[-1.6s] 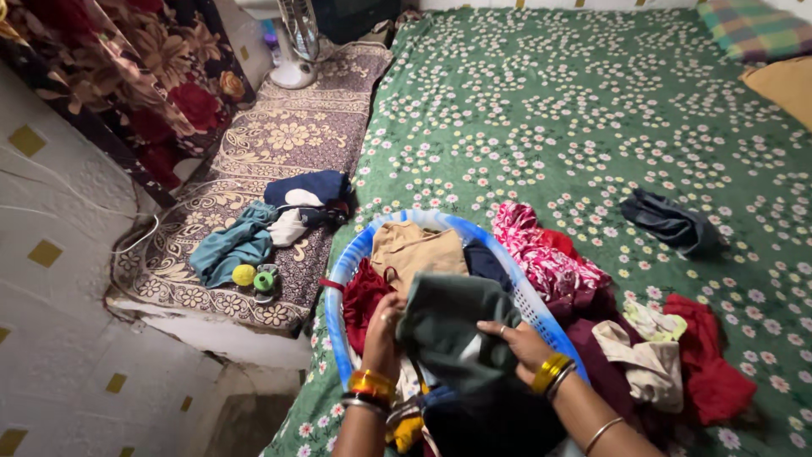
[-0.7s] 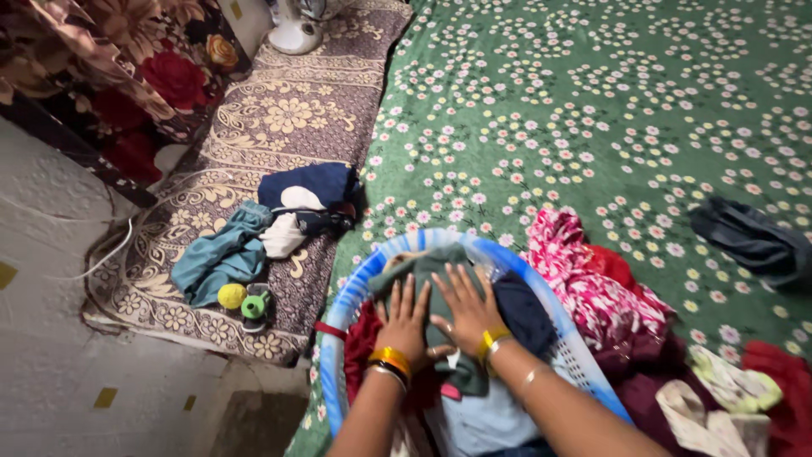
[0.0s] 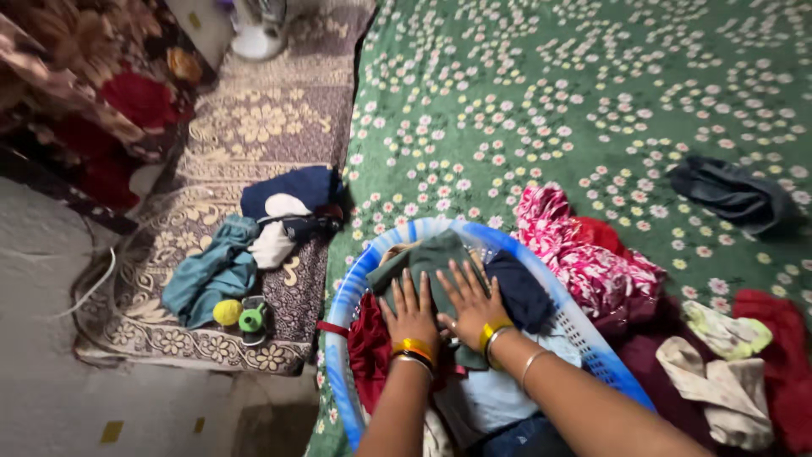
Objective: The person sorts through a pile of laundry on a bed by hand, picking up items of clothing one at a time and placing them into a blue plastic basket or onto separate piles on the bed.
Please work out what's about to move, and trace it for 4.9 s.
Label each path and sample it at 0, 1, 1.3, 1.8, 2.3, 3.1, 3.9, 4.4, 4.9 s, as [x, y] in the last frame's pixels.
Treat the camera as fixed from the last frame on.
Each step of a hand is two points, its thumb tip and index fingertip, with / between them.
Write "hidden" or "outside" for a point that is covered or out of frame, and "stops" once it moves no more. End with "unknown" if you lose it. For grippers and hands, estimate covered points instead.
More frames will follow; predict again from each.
dark green garment: [429, 277] [429, 319] stops
beige garment: [721, 391] [686, 384] [688, 381] [689, 369] outside outside outside outside [385, 404]
left hand: [449, 328]/[424, 273] outside/[661, 431] outside/[659, 414] [664, 408]/[657, 373] [617, 445]/[623, 419] outside/[651, 382] [544, 426]/[618, 323] outside/[545, 450] [394, 446]/[402, 413]
right hand: [441, 318]/[441, 270] [678, 443]/[674, 411] [690, 402]/[680, 387] outside outside/[697, 402] outside outside/[565, 430] outside outside/[467, 424]

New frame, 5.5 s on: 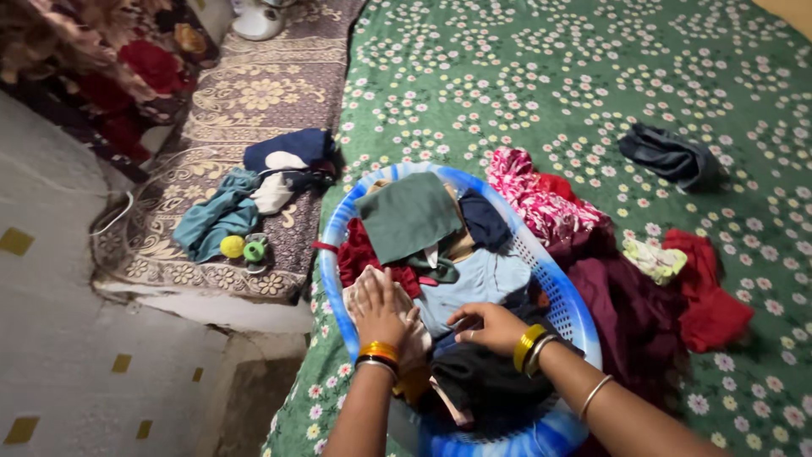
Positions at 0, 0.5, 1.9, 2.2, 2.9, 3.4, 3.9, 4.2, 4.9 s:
cream printed garment with yellow trim: [655, 259] [655, 259] [605, 199] [604, 237] [601, 296] [534, 313] [570, 271] [568, 291] [553, 322]
left hand: [418, 310]/[383, 271] [436, 300]/[413, 257] [535, 261]/[530, 241] [596, 253]/[573, 192] [579, 255]/[577, 213] [546, 229]/[552, 194] [465, 246]/[464, 226] [460, 270]/[488, 245] [507, 280]/[521, 248]
right hand: [461, 340]/[451, 326] [502, 332]/[495, 323] [609, 213]/[604, 207] [671, 199]/[648, 198] [634, 229]/[610, 192] [554, 301]/[540, 275] [635, 224]/[623, 218] [625, 217]/[631, 217] [538, 280]/[554, 262]

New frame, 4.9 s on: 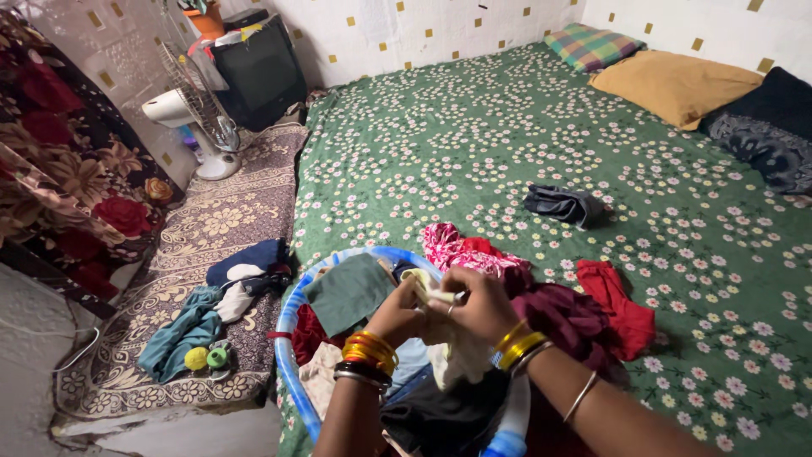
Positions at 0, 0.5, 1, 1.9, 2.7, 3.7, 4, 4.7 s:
cream printed garment with yellow trim: [450, 333] [432, 302] [424, 353] [399, 305] [359, 284] stops
small red garment: [618, 308] [618, 308] [618, 308] [618, 308] [618, 308] [618, 308] [610, 301] [506, 302]
left hand: [427, 314]/[434, 287] [424, 308]/[433, 259] [391, 279]/[408, 246] [330, 318]/[332, 274] [368, 303]/[340, 273] [481, 298]/[478, 267] [551, 328]/[556, 299] [476, 266]/[491, 264]
right hand: [435, 303]/[446, 288] [448, 315]/[447, 261] [449, 372]/[434, 346] [453, 303]/[446, 303] [368, 289]/[367, 260] [530, 295]/[534, 274] [619, 340]/[623, 328] [538, 298]/[529, 298]

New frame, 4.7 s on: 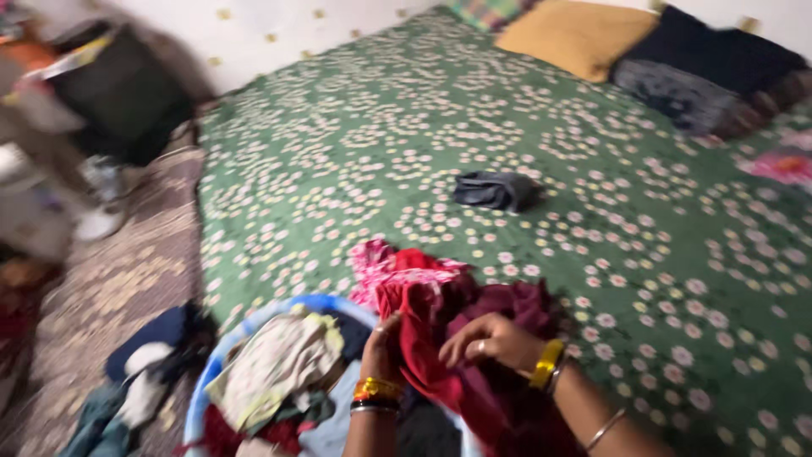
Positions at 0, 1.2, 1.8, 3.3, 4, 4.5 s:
small red garment: [429, 355] [317, 424] outside outside outside outside
maroon garment: [507, 324] [507, 324] [507, 324] [507, 324] [507, 324] [485, 286]
left hand: [387, 320]/[405, 307] [331, 443]/[339, 429] outside outside [397, 435]/[392, 401] [413, 403]/[405, 376]
right hand: [461, 350]/[452, 349] [276, 380]/[240, 354] outside outside/[342, 453] [453, 378]/[462, 369] [496, 267]/[535, 246]

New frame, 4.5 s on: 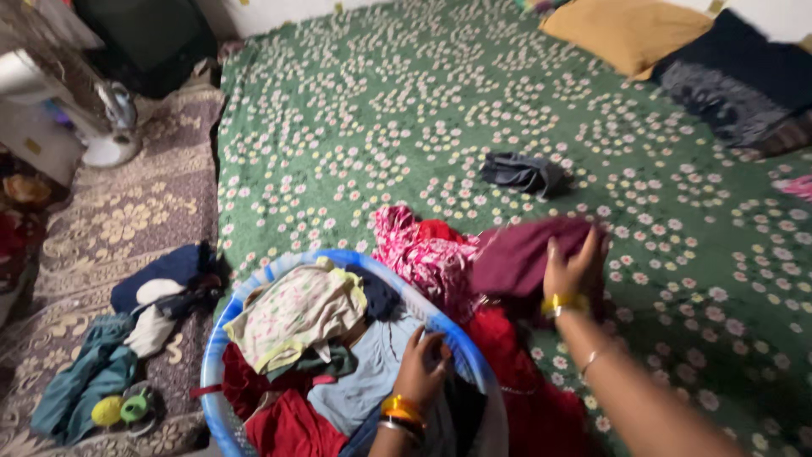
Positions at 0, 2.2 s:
maroon garment: [533, 260] [626, 271]
pink and white patterned garment: [425, 258] [462, 321]
left hand: [446, 361]/[440, 335] [389, 324]/[380, 302]

